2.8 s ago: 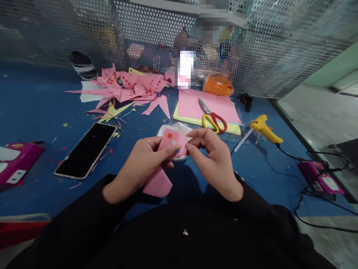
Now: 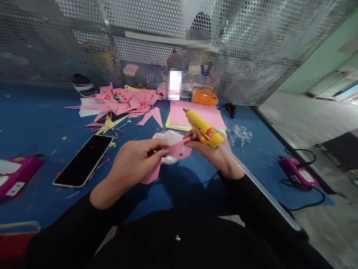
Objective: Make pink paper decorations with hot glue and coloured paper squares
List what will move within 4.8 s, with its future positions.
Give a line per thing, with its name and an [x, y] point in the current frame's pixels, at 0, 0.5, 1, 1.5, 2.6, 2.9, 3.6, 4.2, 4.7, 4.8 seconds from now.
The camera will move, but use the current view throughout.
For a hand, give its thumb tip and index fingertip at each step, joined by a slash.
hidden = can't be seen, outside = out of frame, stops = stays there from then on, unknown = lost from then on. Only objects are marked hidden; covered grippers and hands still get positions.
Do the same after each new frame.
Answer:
folded pink paper decoration: [169, 154] [171, 140] [169, 147] [175, 160] [163, 157] stops
yellow hot glue gun: [205, 129] [219, 129] [223, 135] [203, 155] [189, 171] stops
left hand: [168, 149]/[170, 148] [141, 133]/[140, 127] [148, 135]/[147, 140] [165, 149]/[165, 154] [164, 146]/[168, 151] [164, 146]/[168, 150] [164, 146]/[167, 152] [163, 147]/[167, 153] [163, 147]/[166, 156] [163, 147]/[166, 156]
right hand: [186, 142]/[197, 139] [198, 136]/[206, 136] [207, 138]/[202, 138] [185, 157]/[187, 156] [177, 173]/[183, 176] [175, 171]/[184, 177] stops

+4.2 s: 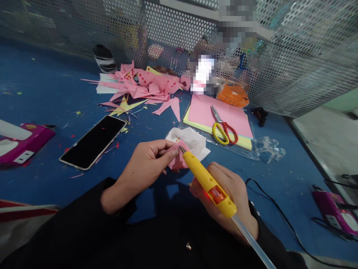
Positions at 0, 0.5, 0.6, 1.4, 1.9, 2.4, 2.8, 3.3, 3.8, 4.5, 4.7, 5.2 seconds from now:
folded pink paper decoration: [180, 160] [179, 159] [180, 159] [180, 160] [179, 159] [184, 161] [194, 165] [193, 164] [187, 173] [187, 170] stops
yellow hot glue gun: [208, 183] [208, 183] [208, 183] [208, 183] [208, 183] [214, 177] [254, 152] [282, 142] [274, 143] [276, 147] stops
left hand: [183, 147]/[185, 154] [183, 147]/[183, 157] [183, 148]/[183, 158] [183, 148]/[184, 156] [183, 147]/[183, 156] [182, 149]/[183, 146] [184, 148]/[182, 148] [182, 148]/[179, 147] [174, 153]/[175, 154] [173, 152]/[174, 154] [172, 149]/[171, 152] [174, 148]/[172, 152]
right hand: [192, 179]/[204, 190] [192, 179]/[203, 190] [193, 179]/[203, 190] [193, 179]/[207, 192] [192, 180]/[201, 190] [196, 176]/[209, 189] [234, 155]/[235, 159] [275, 146]/[281, 147] [273, 150]/[273, 152] [288, 145]/[293, 133] [273, 143]/[270, 134] [234, 153]/[225, 146]

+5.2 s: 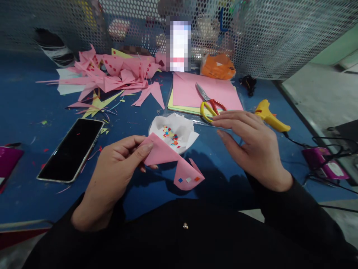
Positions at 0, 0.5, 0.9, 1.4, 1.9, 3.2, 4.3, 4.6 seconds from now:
folded pink paper decoration: [175, 159] [177, 166] [174, 165] [174, 165] [174, 165] [174, 165] [178, 138] [179, 143]
small orange paper square: hidden hidden hidden hidden hidden hidden [184, 123] [179, 137]
left hand: [156, 140]/[156, 144] [160, 147]/[162, 155] [161, 147]/[164, 157] [161, 148]/[164, 158] [161, 149]/[164, 158] [160, 149]/[165, 155] [162, 120]/[164, 128] [169, 129]/[172, 135]
right hand: [222, 131]/[211, 125] [187, 126]/[184, 133] [181, 135]/[185, 141] [180, 136]/[183, 142] [181, 135]/[182, 141] [171, 133]/[176, 140] [188, 122]/[189, 129] [183, 136]/[183, 142]

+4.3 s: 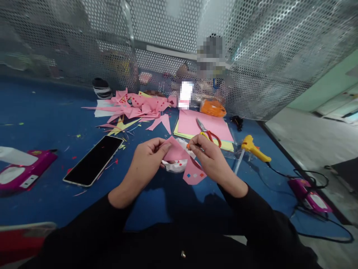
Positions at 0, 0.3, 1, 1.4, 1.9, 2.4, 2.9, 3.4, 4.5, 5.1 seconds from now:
folded pink paper decoration: [183, 157] [184, 161] [185, 160] [186, 164] [185, 167] [186, 167] [188, 165] [185, 166] stops
small orange paper square: [189, 146] [184, 156] [186, 155] [184, 156] [181, 158] [183, 156] [184, 155] [181, 156] [180, 154] [178, 155]
left hand: [174, 143]/[174, 149] [178, 150]/[179, 154] [177, 154]/[171, 153] [178, 157]/[179, 157] [181, 158]/[181, 159] [180, 157]/[180, 159] [179, 155]/[177, 157] [181, 155]/[182, 155] [180, 154]/[182, 157] [177, 150]/[179, 161]
right hand: [191, 146]/[191, 151] [187, 156]/[187, 160] [189, 154]/[190, 159] [191, 154]/[188, 160] [187, 154]/[183, 159] [182, 156]/[184, 159] [187, 154]/[188, 158] [183, 155]/[185, 159] [181, 154]/[185, 153] [184, 156]/[184, 150]

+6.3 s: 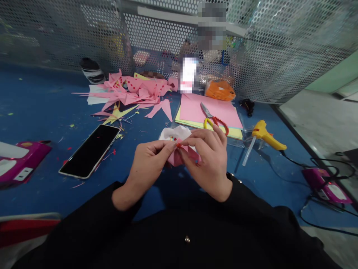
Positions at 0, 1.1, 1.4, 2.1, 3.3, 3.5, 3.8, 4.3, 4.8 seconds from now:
folded pink paper decoration: [183, 155] [182, 156] [189, 160] [187, 163] [195, 150] [195, 150] [194, 147] [186, 141] [188, 139]
yellow hot glue gun: [266, 135] [266, 135] [266, 135] [266, 135] [260, 130] [259, 130] [276, 124] [214, 165] [207, 168]
small orange paper square: [178, 146] [178, 144] [177, 144] [176, 144] [174, 134] [174, 134] [175, 134] [174, 133] [173, 132]
left hand: [180, 142]/[180, 156] [178, 141]/[180, 152] [179, 139]/[178, 153] [181, 142]/[178, 152] [178, 139]/[177, 144] stops
right hand: [182, 146]/[180, 146] [186, 143]/[188, 136] [190, 146]/[187, 137] [188, 149]/[188, 152] [266, 136]/[267, 139] [264, 139]/[267, 141] [271, 129]/[278, 134] [202, 168]/[199, 162] [199, 168]/[199, 167]

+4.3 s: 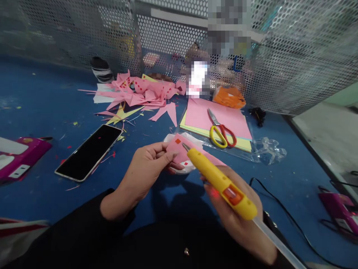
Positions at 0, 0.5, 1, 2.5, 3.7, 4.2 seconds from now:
yellow hot glue gun: [220, 182] [210, 183] [210, 183] [210, 183] [275, 134] [268, 140]
small orange paper square: [178, 141] [177, 140] [177, 140] [177, 140] [175, 137] [172, 134]
left hand: [182, 151]/[182, 151] [182, 150]/[183, 153] [183, 150]/[183, 152] [183, 150]/[183, 151] [181, 148]/[178, 149] [178, 145]/[174, 147]
right hand: [207, 186]/[204, 178] [203, 183]/[203, 182] [204, 183]/[204, 183] [206, 182]/[207, 183] [268, 143]/[269, 139] [269, 149]/[268, 146]

